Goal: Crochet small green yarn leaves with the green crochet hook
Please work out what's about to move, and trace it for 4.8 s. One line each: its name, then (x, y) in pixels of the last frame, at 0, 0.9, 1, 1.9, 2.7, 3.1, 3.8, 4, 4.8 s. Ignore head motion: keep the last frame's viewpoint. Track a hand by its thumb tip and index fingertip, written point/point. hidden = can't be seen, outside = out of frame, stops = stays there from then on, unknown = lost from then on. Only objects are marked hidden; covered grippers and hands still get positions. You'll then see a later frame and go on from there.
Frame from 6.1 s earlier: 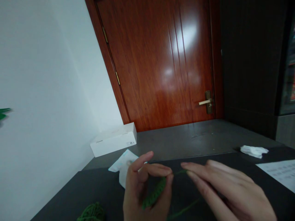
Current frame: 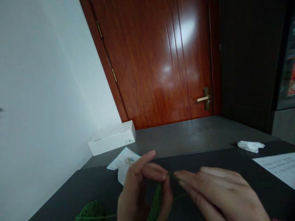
green crocheted leaf with stem: (156, 203) (147, 199) (145, 191) (155, 204) (153, 204) (147, 197) (135, 181) (138, 178) (143, 182)
left hand: (166, 178)/(155, 154) (171, 178)/(160, 153) (170, 175)/(158, 152) (167, 176)/(151, 152) (170, 175)/(152, 151) (174, 177)/(158, 151) (163, 167)/(152, 150) (162, 169)/(154, 154) (171, 171)/(157, 152)
right hand: (192, 184)/(176, 178) (176, 168)/(173, 178) (172, 173)/(168, 186) (190, 178)/(176, 174) (192, 183)/(176, 176) (180, 168)/(174, 175) (184, 180)/(175, 181) (177, 175)/(173, 176) (175, 171)/(177, 178)

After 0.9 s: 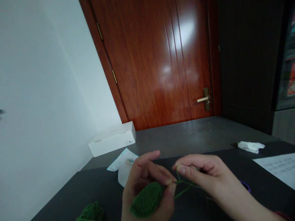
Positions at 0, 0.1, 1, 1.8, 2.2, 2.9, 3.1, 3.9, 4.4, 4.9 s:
green crocheted leaf with stem: (147, 200) (145, 192) (155, 205) (153, 204) (147, 198) (135, 182) (138, 179) (143, 183) (135, 197) (130, 195)
left hand: (171, 179)/(159, 154) (170, 176)/(158, 153) (167, 177)/(151, 153) (170, 176)/(152, 153) (174, 178)/(158, 152) (163, 168)/(152, 151) (162, 170)/(154, 155) (171, 172)/(157, 154) (163, 170)/(146, 156) (156, 168)/(142, 159)
right hand: (176, 169)/(173, 179) (172, 174)/(168, 187) (189, 179)/(176, 175) (191, 184)/(175, 177) (180, 169)/(174, 176) (183, 181)/(175, 182) (177, 176)/(173, 177) (175, 172)/(177, 179) (182, 185)/(175, 186) (178, 192)/(171, 193)

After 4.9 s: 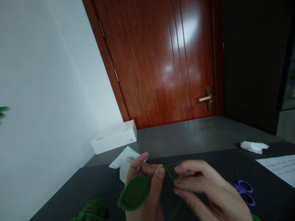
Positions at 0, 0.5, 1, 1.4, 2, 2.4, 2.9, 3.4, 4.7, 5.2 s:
green crocheted leaf with stem: (135, 192) (135, 182) (148, 179) (150, 177) (152, 180) (149, 185) (147, 180) (144, 181) (141, 186) (142, 184)
left hand: (160, 165)/(146, 157) (163, 164)/(151, 154) (171, 170)/(163, 157) (174, 174)/(167, 158) (177, 172)/(166, 156) (178, 173)/(163, 157) (170, 170)/(162, 157) (172, 171)/(160, 156) (169, 168)/(152, 157) (167, 165)/(153, 156)
right hand: (182, 190)/(175, 191) (180, 174)/(173, 174) (181, 174)/(179, 176) (182, 176)/(182, 180) (181, 172)/(186, 177) (181, 178)/(185, 181) (180, 174)/(185, 181) (177, 174)/(178, 175) (187, 182)/(179, 181) (192, 183)/(181, 184)

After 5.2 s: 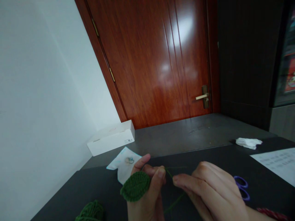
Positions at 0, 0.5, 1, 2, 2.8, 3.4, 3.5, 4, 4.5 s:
green crocheted leaf with stem: (136, 186) (137, 186) (142, 184) (145, 187) (138, 182) (140, 178) (139, 179) (142, 178) (145, 193)
left hand: (161, 165)/(148, 157) (161, 167)/(148, 158) (168, 168)/(155, 158) (172, 169)/(158, 157) (164, 164)/(147, 150) (166, 170)/(154, 156) (165, 171)/(153, 156) (171, 171)/(157, 158) (172, 171)/(150, 155)
right hand: (186, 183)/(175, 184) (184, 179)/(178, 182) (177, 160)/(177, 166) (168, 164)/(173, 170) (171, 168)/(171, 163) (180, 172)/(172, 172) (179, 172)/(172, 172) (181, 173)/(174, 173) (180, 170)/(180, 181)

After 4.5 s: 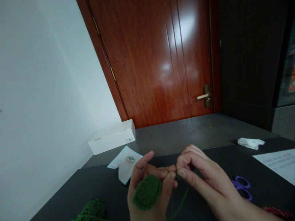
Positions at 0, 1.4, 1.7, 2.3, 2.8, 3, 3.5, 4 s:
green crocheted leaf with stem: (147, 192) (145, 181) (148, 179) (146, 179) (153, 161) (154, 156) (151, 155) (151, 155)
left hand: (174, 170)/(152, 154) (172, 169)/(153, 153) (177, 173)/(158, 146) (176, 172)/(156, 147) (164, 163)/(155, 145) (153, 155)/(153, 148) (145, 156)/(147, 158) (137, 153)/(145, 156)
right hand: (182, 170)/(182, 181) (185, 171)/(179, 177) (179, 169)/(185, 176) (177, 156)/(177, 166) (179, 158)/(181, 165) (181, 158)/(182, 164) (177, 160)/(179, 166) (175, 158)/(176, 161)

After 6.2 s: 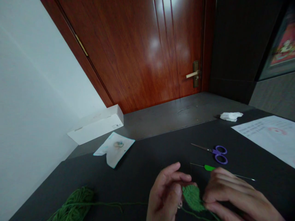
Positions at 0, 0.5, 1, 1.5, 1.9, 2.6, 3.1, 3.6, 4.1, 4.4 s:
green crocheted leaf with stem: (193, 197) (190, 196) (191, 199) (189, 198) (191, 193) (186, 189) (185, 183) (191, 194) (190, 196) (191, 201)
left hand: (181, 187)/(180, 167) (171, 178)/(179, 172) (183, 191)/(180, 175) (179, 185)/(173, 168) (179, 187)/(170, 166) (178, 181)/(170, 166) (181, 185)/(177, 172) (186, 192)/(180, 178) (185, 186)/(185, 192) (184, 186)/(185, 198)
right hand: (207, 207)/(207, 209) (203, 203)/(203, 206) (202, 207)/(202, 208) (202, 205)/(204, 211) (197, 200)/(192, 199) (193, 200)/(195, 208) (209, 197)/(194, 189) (193, 194)/(193, 198) (192, 197)/(193, 200) (192, 202)/(193, 205)

